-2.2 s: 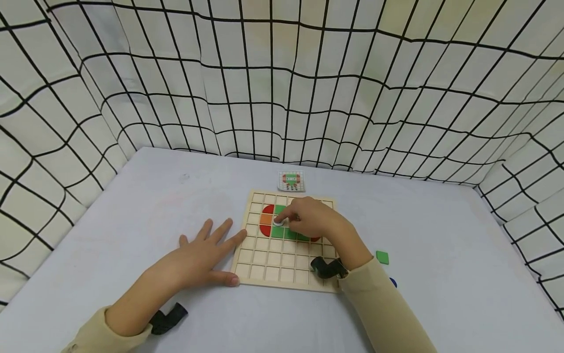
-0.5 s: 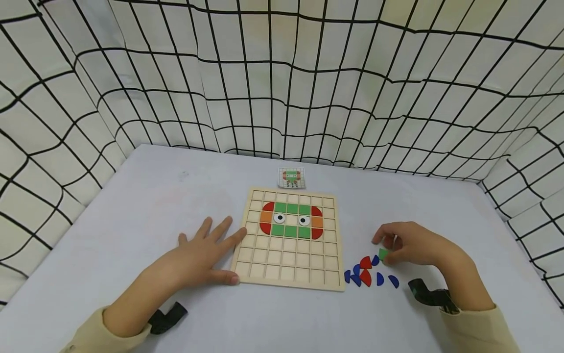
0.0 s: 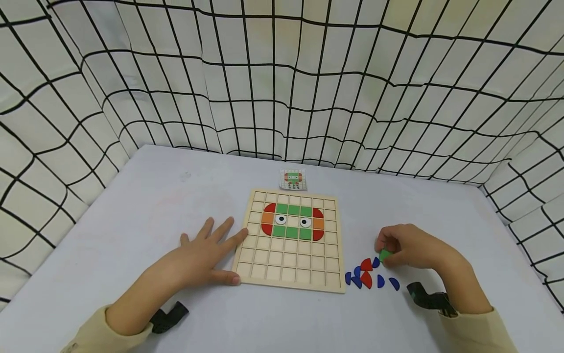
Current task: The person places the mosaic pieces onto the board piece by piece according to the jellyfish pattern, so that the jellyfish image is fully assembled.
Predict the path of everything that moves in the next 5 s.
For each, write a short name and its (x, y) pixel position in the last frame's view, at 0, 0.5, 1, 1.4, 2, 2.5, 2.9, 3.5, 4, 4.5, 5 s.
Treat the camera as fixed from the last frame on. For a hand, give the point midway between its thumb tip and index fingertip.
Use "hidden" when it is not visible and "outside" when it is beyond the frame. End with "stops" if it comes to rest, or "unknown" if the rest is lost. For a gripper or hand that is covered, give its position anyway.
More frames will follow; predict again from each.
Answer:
green square tile: (385, 256) (379, 247) (362, 240) (334, 241) (304, 243) (295, 246) stops
right hand: (368, 256) (365, 246) (348, 239) (322, 239) (291, 242) (280, 243) (277, 244) (293, 239) (341, 250) (351, 266) (352, 268)

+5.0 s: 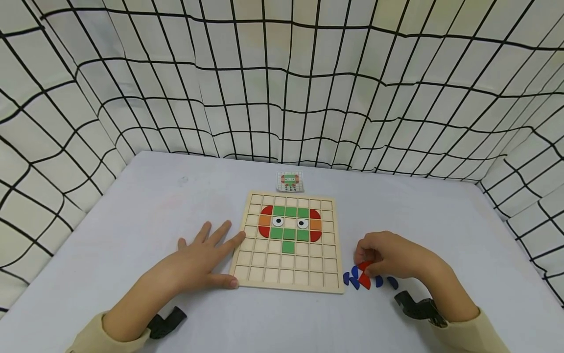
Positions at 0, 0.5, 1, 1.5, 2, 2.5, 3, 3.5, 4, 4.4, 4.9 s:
red quarter-circle tile: (364, 266) (360, 258) (330, 239) (306, 248) (305, 248) stops
red quarter-circle tile: (365, 280) (365, 280) (365, 280) (365, 280) (365, 280) (365, 280) (365, 280) (366, 281) (361, 258) (363, 256) (361, 251)
right hand: (350, 268) (343, 260) (315, 239) (297, 247) (294, 249) (287, 255) (324, 259) (343, 266) (343, 255) (349, 255) (349, 257)

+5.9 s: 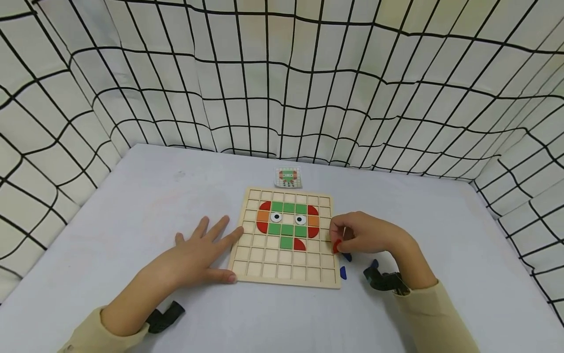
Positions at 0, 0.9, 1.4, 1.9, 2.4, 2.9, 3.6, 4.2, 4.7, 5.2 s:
red quarter-circle tile: (337, 246) (291, 237) (277, 241) stops
blue semicircle tile: (349, 248) (349, 248) (349, 248) (349, 248) (349, 248) (349, 248) (349, 248) (349, 248) (345, 242) (343, 235)
blue semicircle tile: (375, 264) (375, 264) (375, 264) (375, 264) (375, 264) (375, 264) (375, 264) (365, 259) (346, 245) hidden
blue semicircle tile: (374, 276) (374, 276) (374, 276) (374, 276) (374, 276) (374, 276) (374, 276) (353, 278) hidden hidden
blue semicircle tile: (388, 278) (388, 278) (388, 278) (388, 278) (388, 278) (388, 278) (388, 278) (368, 263) hidden hidden
right hand: (324, 244) (282, 234) (268, 238) (263, 244) (263, 244) (277, 235) (351, 237) (339, 256) (330, 247) (336, 234)

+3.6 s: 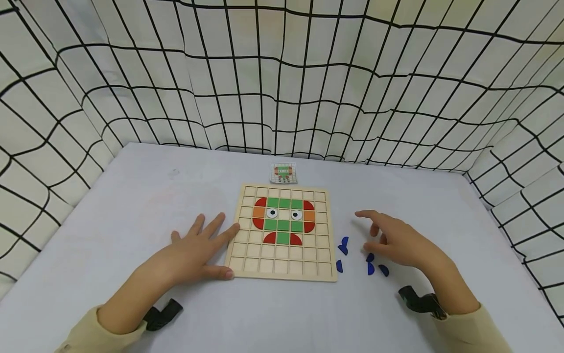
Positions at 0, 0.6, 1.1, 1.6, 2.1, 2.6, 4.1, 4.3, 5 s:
blue semicircle tile: (345, 241) (345, 241) (340, 236) (338, 229) (338, 229) (336, 231) (300, 253) stops
blue semicircle tile: (370, 258) (360, 252) (341, 239) hidden hidden hidden hidden hidden hidden
blue semicircle tile: (370, 269) (349, 271) hidden hidden hidden hidden hidden hidden hidden
blue semicircle tile: (383, 271) (363, 256) hidden hidden hidden hidden hidden hidden hidden
right hand: (347, 230) (335, 250) (326, 241) (332, 229) (334, 230) (328, 228) (291, 251) (288, 252) (299, 238)

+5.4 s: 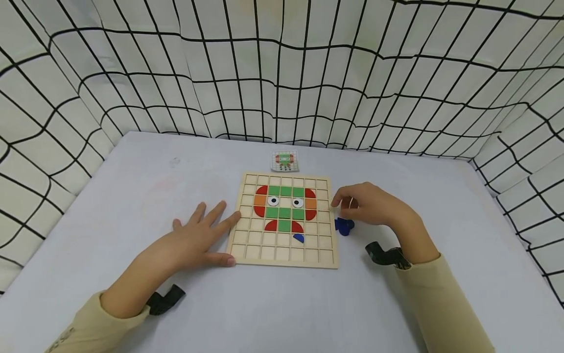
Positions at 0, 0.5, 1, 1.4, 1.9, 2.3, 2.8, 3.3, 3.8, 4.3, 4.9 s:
blue semicircle tile: hidden hidden hidden (337, 220) (317, 228) (297, 238) (296, 250) stops
right hand: (325, 212) (329, 222) (327, 219) (327, 219) (307, 227) (292, 242) (285, 254) (285, 255) (288, 252) (322, 215) (327, 225)

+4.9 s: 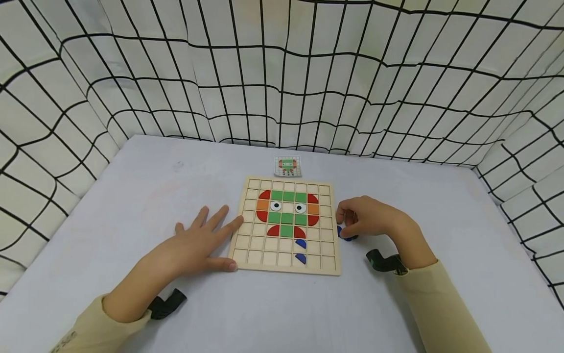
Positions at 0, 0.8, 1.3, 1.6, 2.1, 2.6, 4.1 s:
blue semicircle tile: (339, 230) (329, 218) (292, 242) (288, 251) (289, 245) (289, 245) (282, 244)
right hand: (330, 230) (316, 221) (284, 242) (279, 248) (276, 247) (287, 241) (287, 234)

